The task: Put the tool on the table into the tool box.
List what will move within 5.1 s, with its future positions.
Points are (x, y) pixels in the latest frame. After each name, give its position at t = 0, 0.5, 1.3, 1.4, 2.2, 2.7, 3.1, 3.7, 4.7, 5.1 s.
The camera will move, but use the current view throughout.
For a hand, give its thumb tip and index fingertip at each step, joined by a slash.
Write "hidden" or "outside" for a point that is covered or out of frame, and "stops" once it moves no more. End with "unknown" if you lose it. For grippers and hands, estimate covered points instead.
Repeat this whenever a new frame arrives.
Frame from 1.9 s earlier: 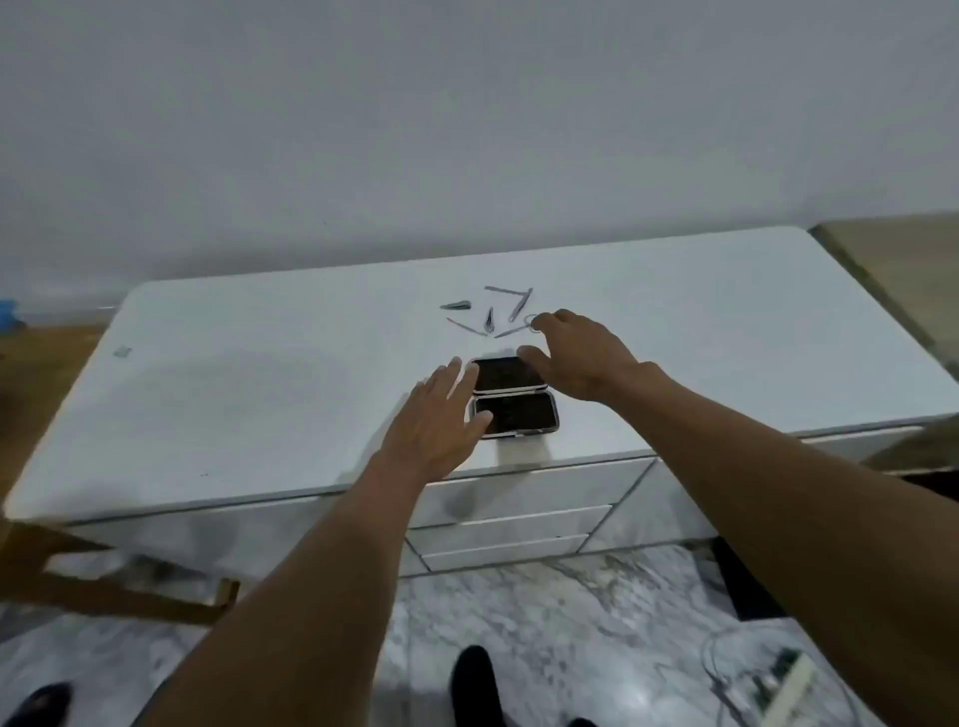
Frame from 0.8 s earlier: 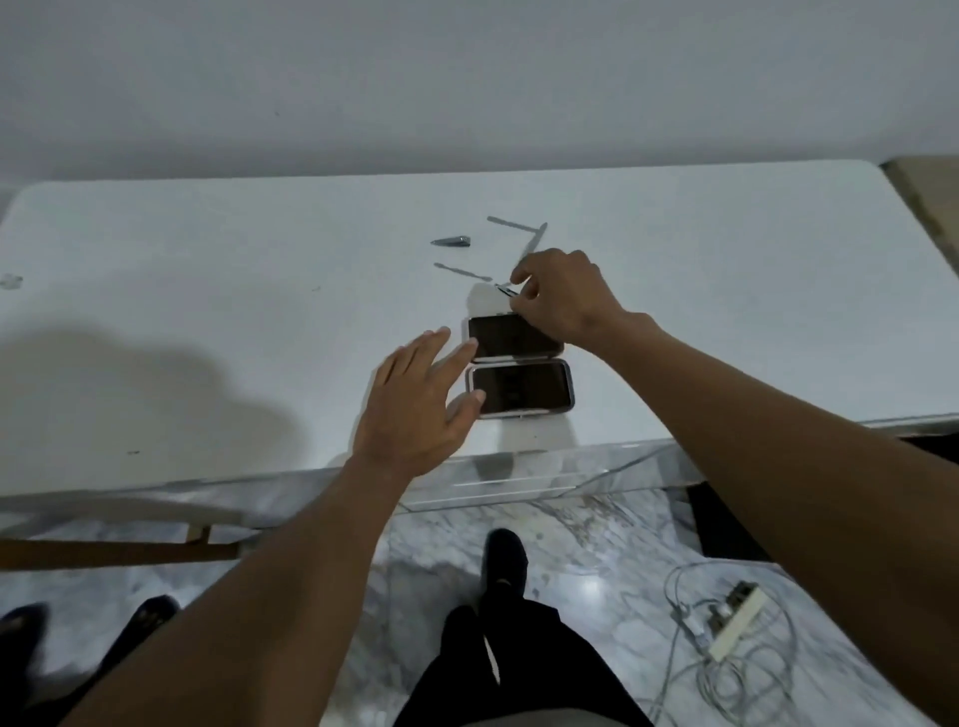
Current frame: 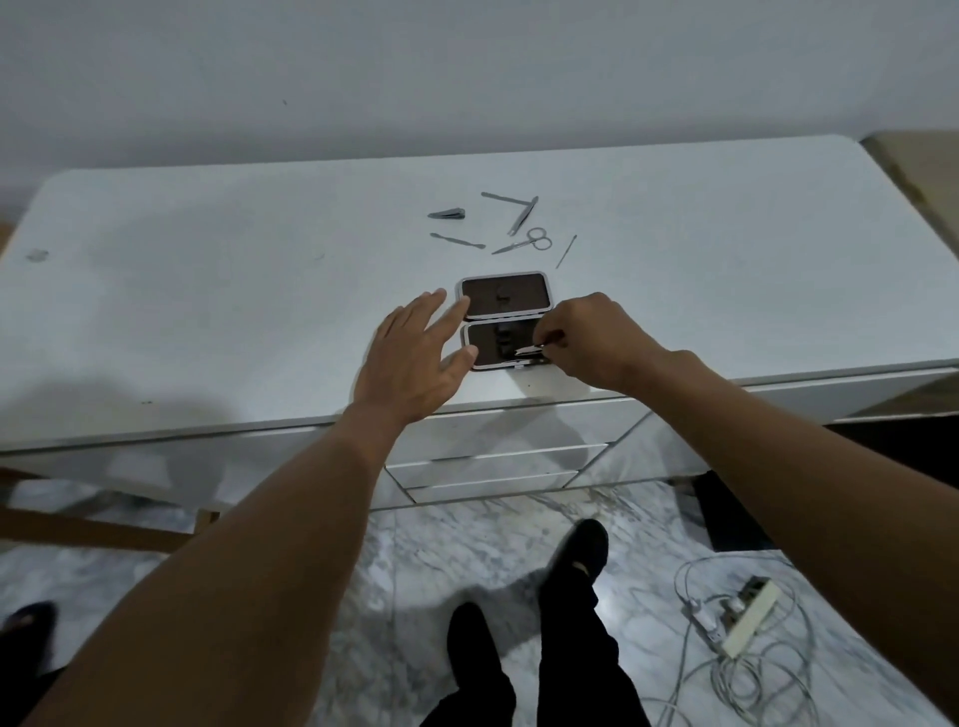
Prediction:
small silver nail clipper: (532, 349) (503, 352) stops
silver nail clipper with tapered lever: (448, 214) (448, 214) (448, 214) (448, 214) (498, 276) (535, 323) (524, 329) (497, 332) stops
right hand: (557, 338)/(538, 344) (530, 343)/(513, 340) (501, 237)/(491, 232) (488, 218)/(480, 215) (497, 235)/(490, 242) (561, 315)/(547, 314) (547, 321)/(529, 322) (518, 323)/(511, 322) (547, 226)/(543, 222) (551, 257)/(560, 252)

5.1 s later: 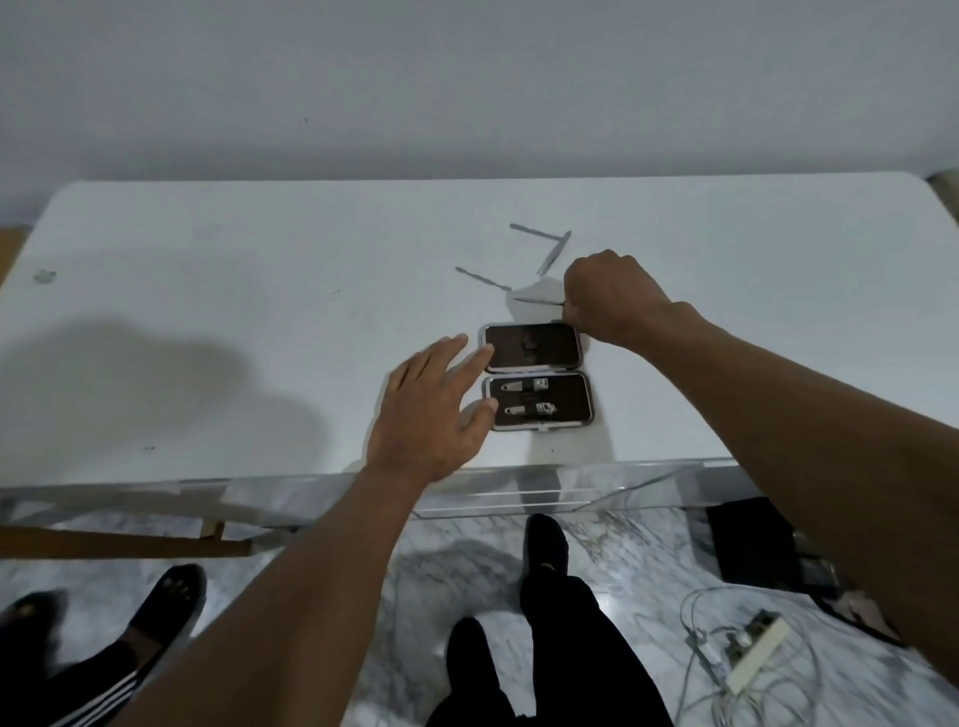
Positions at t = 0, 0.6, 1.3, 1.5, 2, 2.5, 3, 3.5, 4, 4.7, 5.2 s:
small silver scissors: (550, 303) (573, 403) (541, 398) (536, 397) (531, 397) (543, 397) stops
silver tweezers: (554, 253) (554, 253) (554, 253) (554, 253) (554, 253) (554, 253) (564, 264) (575, 275) (573, 346) (563, 343) (535, 345)
right hand: (584, 305)/(595, 305) (611, 393)/(628, 398) (577, 386)/(579, 376) (578, 384)/(576, 378) (569, 384)/(567, 381) (573, 349)/(571, 354) (555, 250)/(553, 250) (602, 300)/(592, 291) (605, 352)/(586, 347) (603, 339)/(582, 339) (577, 342)/(557, 346)

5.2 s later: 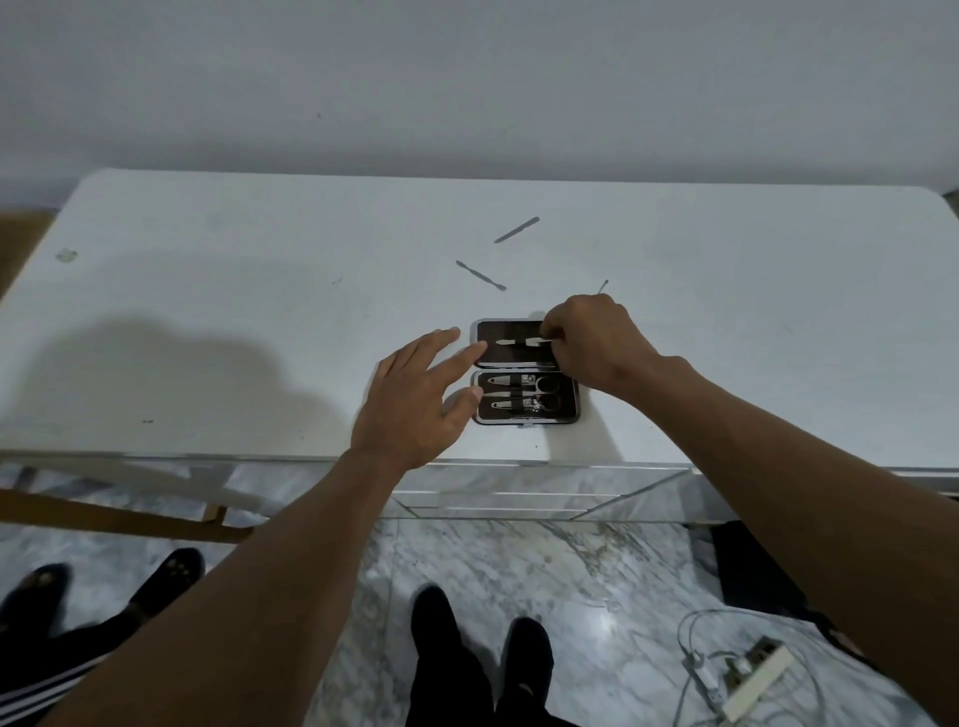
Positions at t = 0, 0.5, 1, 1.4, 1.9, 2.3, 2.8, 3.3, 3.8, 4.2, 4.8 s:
flat metal nail file: (517, 229) (517, 229) (517, 229) (517, 229) (505, 246) (524, 267) (505, 258) (521, 274) (517, 278) (513, 282) (531, 245)
right hand: (567, 340)/(548, 343) (556, 339)/(536, 340) (537, 326)/(532, 325) (497, 255)/(493, 258) (531, 233)/(519, 227) (505, 267)/(516, 249) (527, 255)/(520, 252) (519, 279)/(519, 257) (524, 268)/(518, 258) (501, 290)/(514, 263) (523, 258)/(520, 257)

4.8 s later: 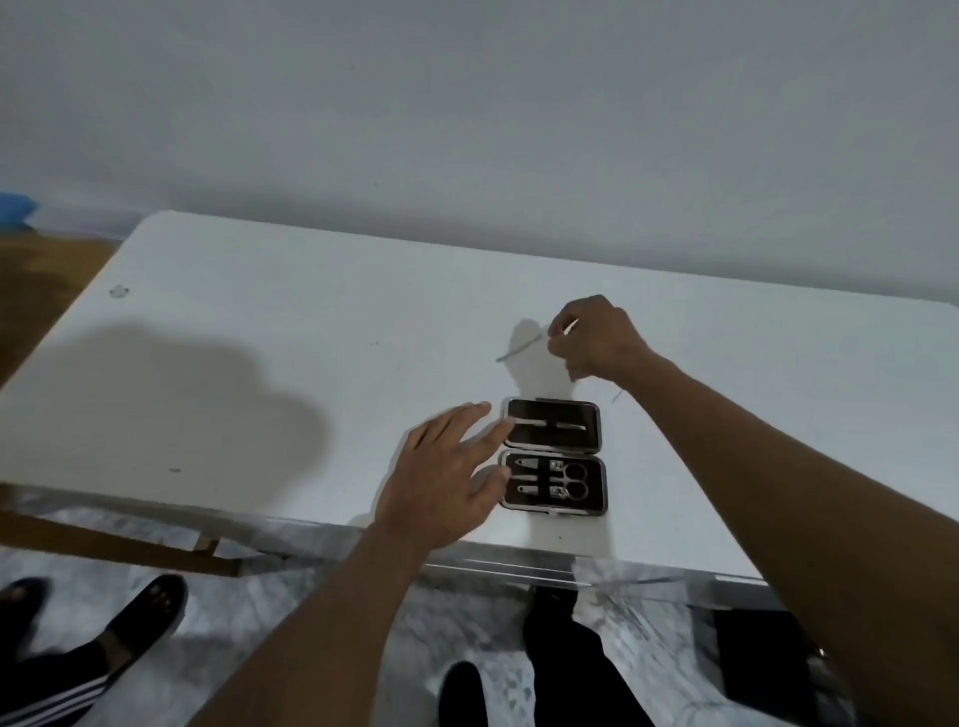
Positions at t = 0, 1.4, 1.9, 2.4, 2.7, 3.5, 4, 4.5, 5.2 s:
flat metal nail file: (569, 333) (581, 420) (583, 418) (585, 439) (578, 436) (574, 438) (549, 439) stops
double-ended metal cuticle pusher: (520, 349) (520, 349) (520, 349) (520, 349) (520, 349) (520, 349) (520, 349) (520, 349) (571, 373)
right hand: (560, 344)/(556, 342) (626, 425)/(610, 423) (633, 419)/(605, 415) (636, 429)/(606, 431) (617, 430)/(590, 428) (622, 435)/(590, 432) (591, 434)/(564, 431) (580, 371)/(574, 367) (580, 386)/(595, 384)

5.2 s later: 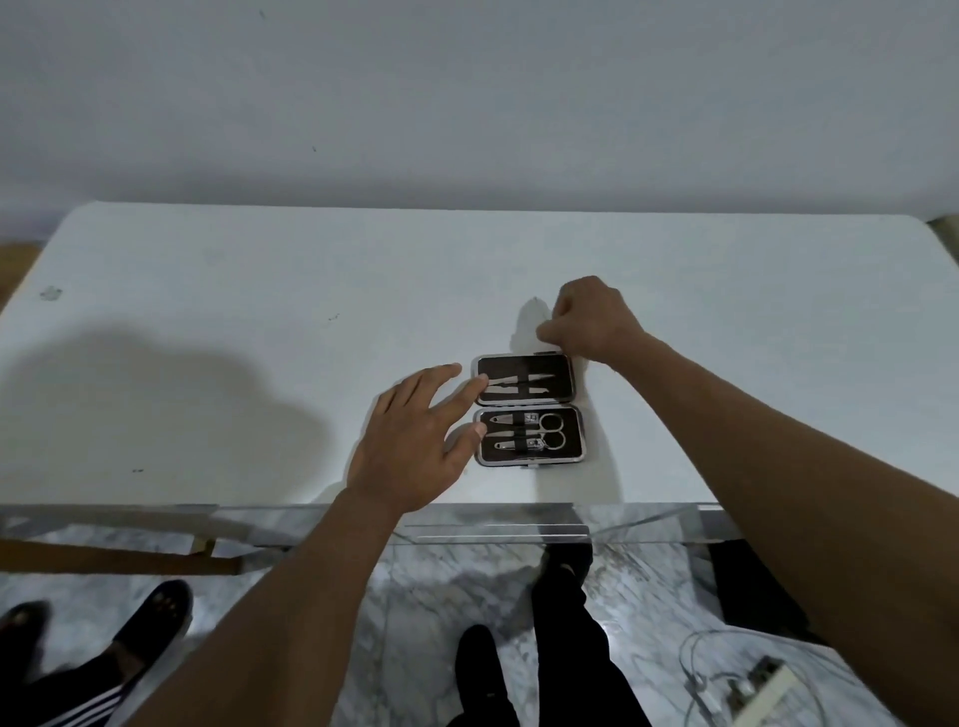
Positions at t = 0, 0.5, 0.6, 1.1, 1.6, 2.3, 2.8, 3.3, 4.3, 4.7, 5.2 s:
double-ended metal cuticle pusher: (538, 324) (583, 337) (576, 346) (551, 369) (531, 368) (516, 367) stops
thin metal ear pick: (602, 323) (602, 323) (602, 323) (602, 323) (602, 323) (596, 330) (591, 335) (574, 342) (545, 367) (518, 370) (517, 374)
right hand: (549, 335)/(563, 331) (595, 357)/(575, 352) (595, 362)/(575, 362) (588, 362)/(564, 363) (562, 357)/(544, 361) (594, 334)/(567, 314) (635, 336)/(638, 345) (591, 372)/(603, 365) (572, 356)/(566, 364) (551, 360)/(538, 361) (566, 398)/(574, 378)

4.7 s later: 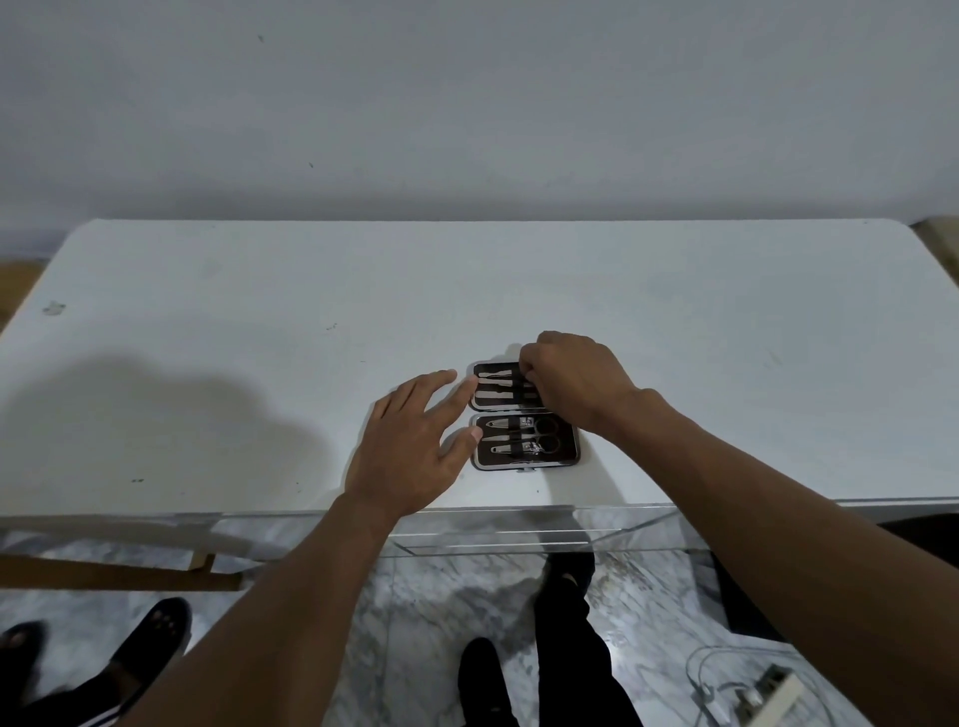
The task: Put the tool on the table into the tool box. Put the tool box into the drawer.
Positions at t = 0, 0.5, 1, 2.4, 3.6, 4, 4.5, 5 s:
white cabinet drawer: (517, 522) (517, 522) (517, 522) (517, 522) (515, 534) (528, 639) outside outside
left hand: (470, 425)/(467, 379) (471, 425)/(459, 382) (471, 407)/(469, 411) (486, 440)/(476, 409) (470, 583)/(451, 505) (479, 666)/(452, 587) outside/(444, 712) (420, 664)/(423, 613)
right hand: (544, 364)/(532, 366) (560, 401)/(567, 382) (584, 423)/(568, 403) (567, 440)/(574, 412) (569, 584)/(583, 500) (577, 658)/(597, 583) outside/(612, 718) (601, 673)/(610, 689)

